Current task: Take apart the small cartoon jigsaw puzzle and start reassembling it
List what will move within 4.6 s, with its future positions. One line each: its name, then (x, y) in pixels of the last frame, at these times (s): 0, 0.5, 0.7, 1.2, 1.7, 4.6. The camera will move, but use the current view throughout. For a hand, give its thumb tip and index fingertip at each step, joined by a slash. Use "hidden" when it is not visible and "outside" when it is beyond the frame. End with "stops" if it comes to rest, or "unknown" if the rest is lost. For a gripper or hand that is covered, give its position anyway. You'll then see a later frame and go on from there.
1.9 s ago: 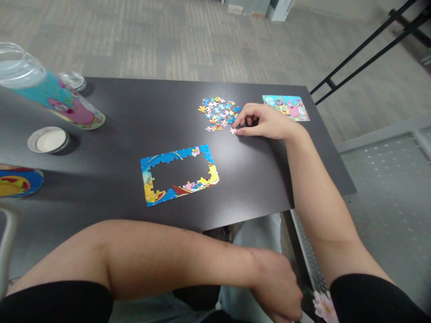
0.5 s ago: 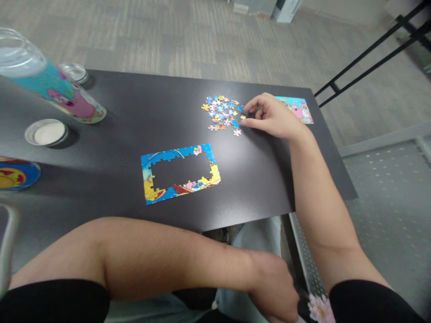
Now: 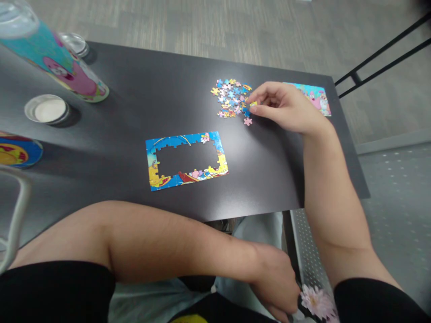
yellow and white puzzle piece: (253, 105) (217, 160) (216, 163) (216, 166) (215, 160) (215, 160)
right hand: (242, 117)/(249, 108) (215, 161)/(220, 157) (215, 164)/(219, 159) (216, 163)/(222, 163) (215, 138)/(225, 135) (242, 103)/(243, 104)

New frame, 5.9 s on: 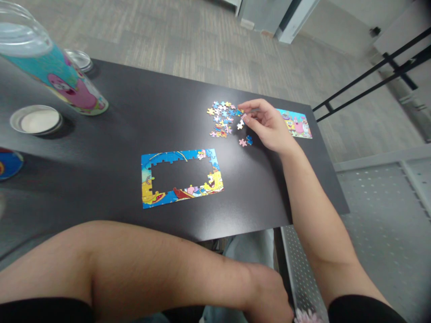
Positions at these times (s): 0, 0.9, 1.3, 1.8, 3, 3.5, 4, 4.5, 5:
pale pink and yellow puzzle piece: (240, 125) (240, 126) (236, 135) (235, 143) (228, 147) stops
right hand: (239, 120)/(236, 110) (238, 126)/(238, 117) (234, 141)/(230, 124) (233, 149)/(230, 135) (235, 141)/(240, 134) (230, 131)/(226, 123) (230, 131)/(223, 123) (230, 129)/(226, 127) (230, 131)/(228, 126)

